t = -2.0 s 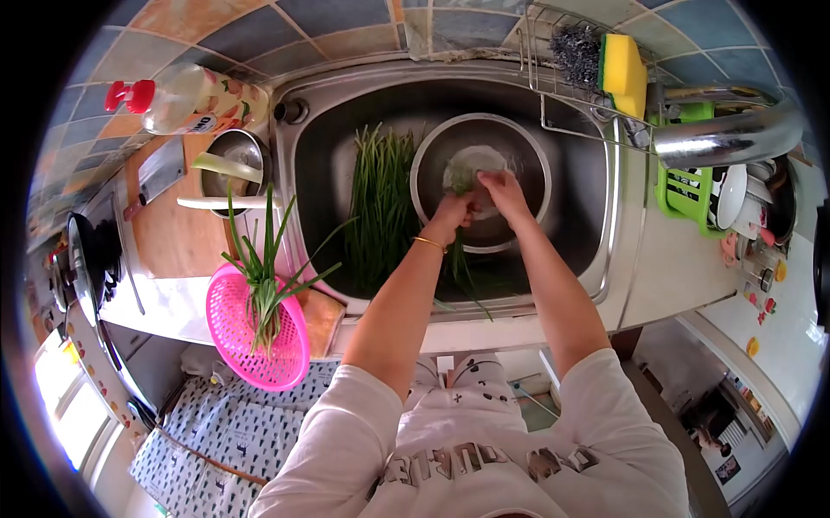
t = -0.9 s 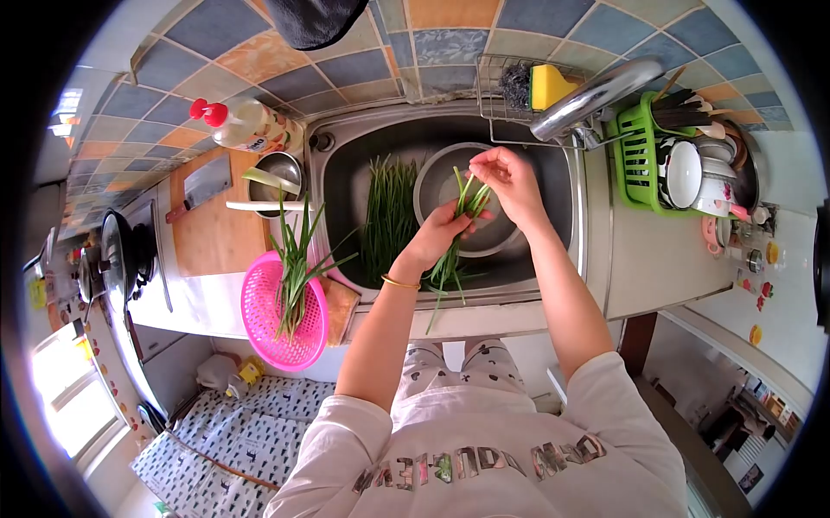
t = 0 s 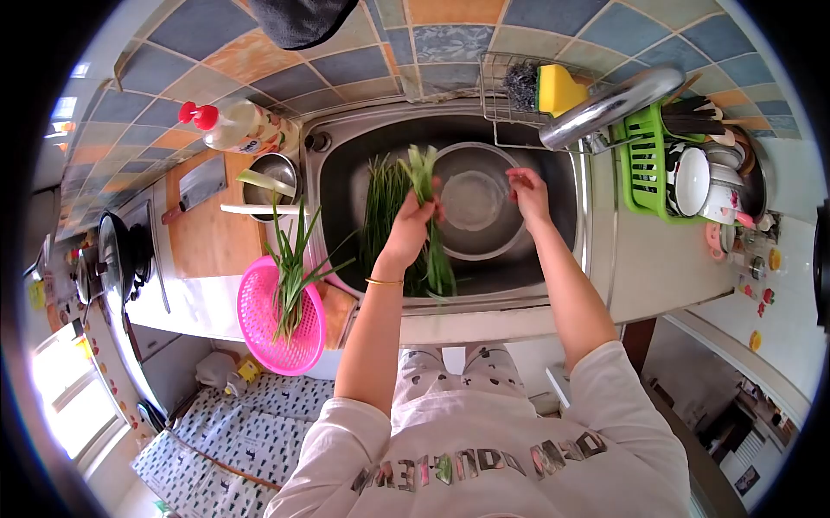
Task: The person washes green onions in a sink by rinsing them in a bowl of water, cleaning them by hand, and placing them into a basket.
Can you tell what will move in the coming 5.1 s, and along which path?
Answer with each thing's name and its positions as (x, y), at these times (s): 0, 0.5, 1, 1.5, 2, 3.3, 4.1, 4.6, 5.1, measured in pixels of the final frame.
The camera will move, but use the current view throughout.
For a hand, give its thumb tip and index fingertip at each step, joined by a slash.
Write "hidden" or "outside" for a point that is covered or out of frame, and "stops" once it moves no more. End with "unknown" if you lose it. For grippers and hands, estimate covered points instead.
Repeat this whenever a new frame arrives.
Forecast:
bunch of green onions: (428, 220) (462, 208) (476, 230) (479, 228) (443, 220) (422, 207) (428, 210) (436, 218) (429, 237)
left hand: (433, 204)/(440, 184) (444, 198)/(440, 190) (464, 216)/(461, 210) (457, 220)/(459, 209) (416, 204)/(419, 189) (359, 197)/(350, 168) (372, 187)/(362, 169) (391, 200)/(372, 174) (377, 227)/(349, 202)
right hand: (509, 180)/(508, 174) (496, 221)/(497, 204) (496, 210)/(498, 189) (505, 217)/(505, 195) (517, 244)/(487, 207) (550, 230)/(511, 235) (521, 249)/(517, 220) (539, 232)/(524, 230) (558, 253)/(556, 219)

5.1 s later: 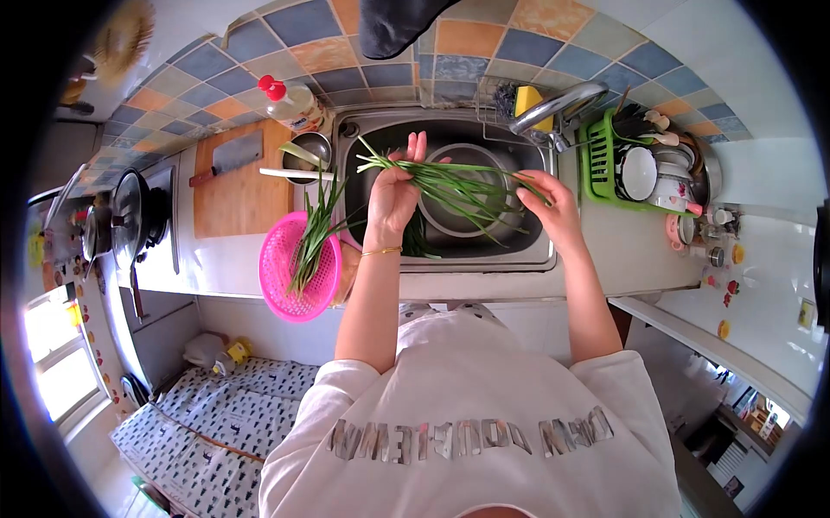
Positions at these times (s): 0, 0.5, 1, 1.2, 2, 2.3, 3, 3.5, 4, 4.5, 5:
bunch of green onions: (441, 180) (427, 183) (424, 182) (421, 178) (391, 171) (409, 175) (434, 180) (455, 202) (459, 196) (446, 193) (453, 184)
left hand: (409, 173)/(393, 155) (406, 177)/(391, 159) (414, 180)/(400, 160) (419, 176)/(402, 156) (387, 167)/(372, 152) (397, 161)/(385, 151) (436, 165)/(434, 160) (453, 201)/(449, 189) (451, 202)/(440, 190) (456, 194)/(457, 188) (458, 198)/(460, 181)
right hand: (520, 194)/(519, 175) (487, 207)/(485, 199) (462, 203)/(466, 196) (462, 198)/(463, 192) (532, 181)/(528, 178) (539, 218)/(531, 204) (496, 207)/(493, 195) (479, 207)/(481, 193) (479, 207)/(478, 194) (471, 198)/(473, 187) (454, 177)/(444, 175)

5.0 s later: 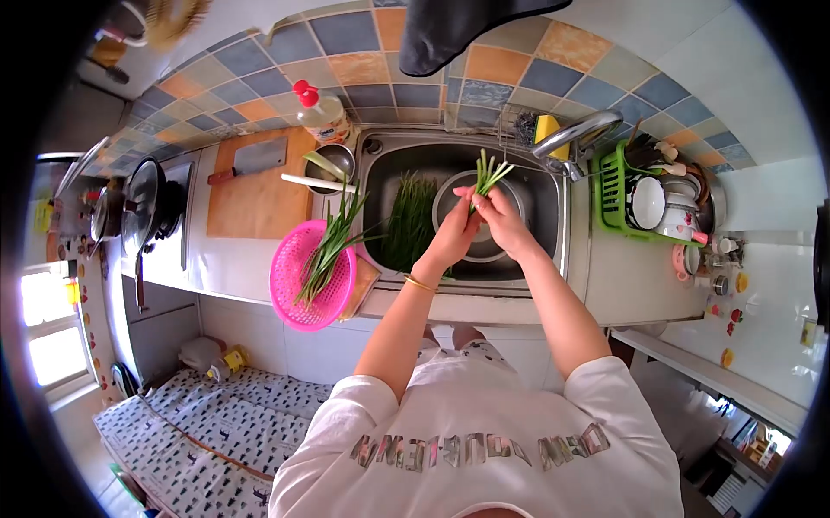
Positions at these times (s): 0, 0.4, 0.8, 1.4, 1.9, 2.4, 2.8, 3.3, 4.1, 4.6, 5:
bunch of green onions: (475, 203) (515, 161) (543, 158) (509, 170) (308, 248) (319, 263) (323, 259) (322, 256) (315, 254) hidden hidden
left hand: (479, 217)/(481, 202) (453, 228)/(454, 225) (434, 225)/(443, 227) (423, 242)/(425, 226) (415, 238)/(416, 228) (405, 259)/(408, 245) (413, 254)/(412, 242) (404, 258)/(403, 241) (406, 251)/(404, 237) (422, 248)/(423, 236) (410, 212)/(404, 202)
right hand: (477, 195)/(467, 193) (548, 128)/(532, 129) (608, 124)/(593, 124) (505, 165)/(498, 160) (330, 244)/(321, 235) (307, 292)/(301, 288) (317, 294)/(306, 287) (294, 291)/(293, 291) (291, 282)/(289, 282) (460, 252)/(455, 250) (481, 233)/(478, 228)

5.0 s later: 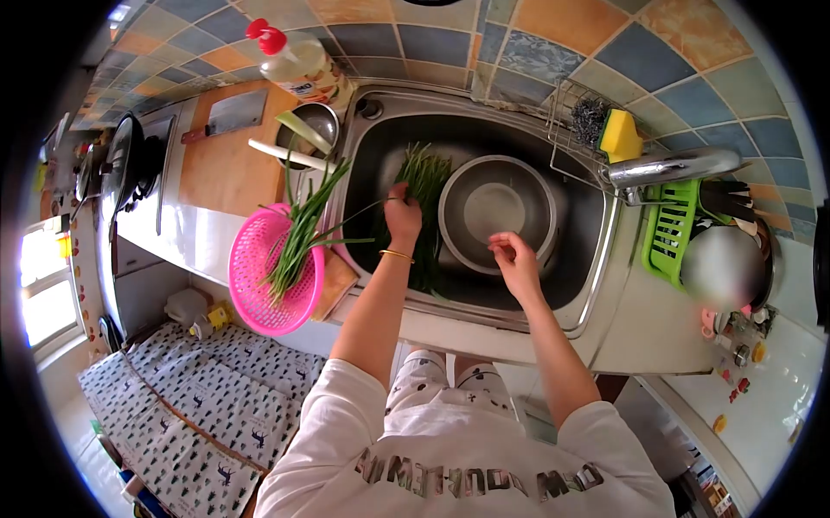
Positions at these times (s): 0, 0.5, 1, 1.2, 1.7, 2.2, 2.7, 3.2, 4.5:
bunch of green onions: hidden (411, 209) (416, 185) (439, 183) (473, 216) (483, 234) stops
left hand: (411, 199)/(405, 184) (411, 183)/(400, 179) (419, 176)/(412, 162) (447, 177)/(449, 165) (479, 199)/(483, 197) (490, 217)/(495, 214) (491, 208)/(497, 208) (486, 218)/(484, 212) (481, 205)/(494, 211)
right hand: (497, 249)/(494, 240) (478, 219)/(474, 211) (464, 200)/(464, 189) (473, 177)/(476, 162) (500, 191)/(492, 186) (506, 202)/(504, 200) (494, 197)/(494, 200) (484, 195)/(498, 185) (489, 193)/(487, 190)

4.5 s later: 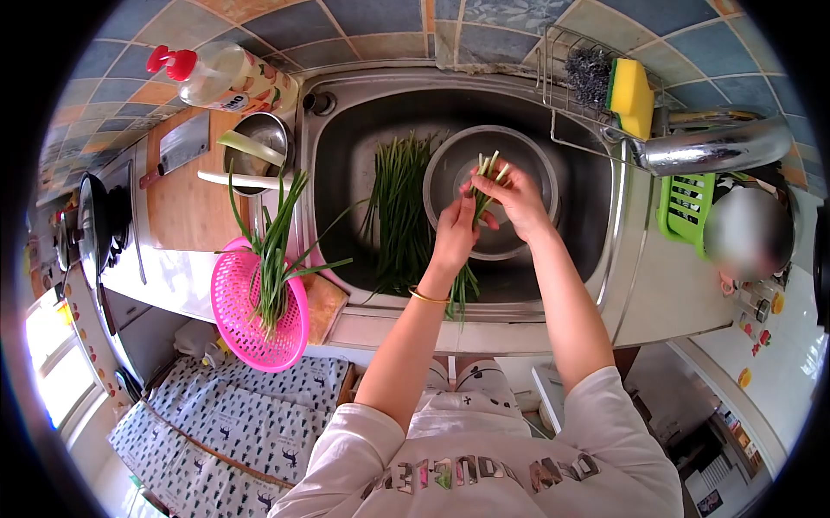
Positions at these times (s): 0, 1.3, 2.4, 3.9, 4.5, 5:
left hand: (471, 192)/(487, 195) (473, 193)/(474, 183) (468, 197)/(469, 199) (487, 197)/(495, 196) (483, 210)/(486, 210) (481, 210)/(491, 208)
right hand: (478, 177)/(474, 173) (486, 165)/(477, 172) (480, 172)/(478, 179) (499, 186)/(494, 178) (517, 165)/(495, 173) (517, 162)/(496, 170)

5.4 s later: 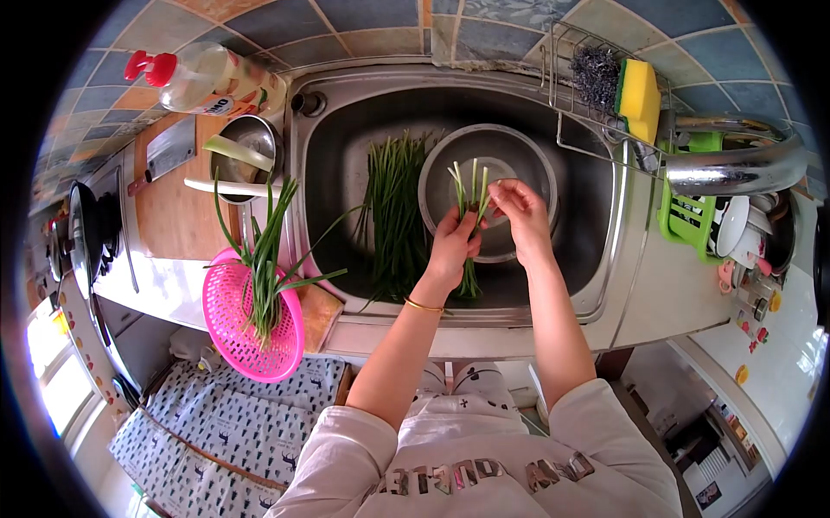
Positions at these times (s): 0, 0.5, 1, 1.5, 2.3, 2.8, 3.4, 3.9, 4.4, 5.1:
left hand: (474, 211)/(481, 212) (457, 204)/(448, 190) (491, 210)/(494, 205) (481, 211)/(496, 201) (485, 215)/(493, 225) (483, 215)/(496, 227) (482, 212)/(495, 228) (475, 204)/(487, 211) (479, 210)/(488, 215) (487, 214)/(497, 218)
right hand: (498, 187)/(493, 189) (515, 181)/(515, 183) (501, 191)/(501, 188) (500, 195)/(495, 181) (503, 173)/(494, 187) (491, 185)/(481, 185) (492, 187)/(490, 190) (506, 174)/(499, 177) (505, 195)/(503, 181) (499, 183)/(497, 193)

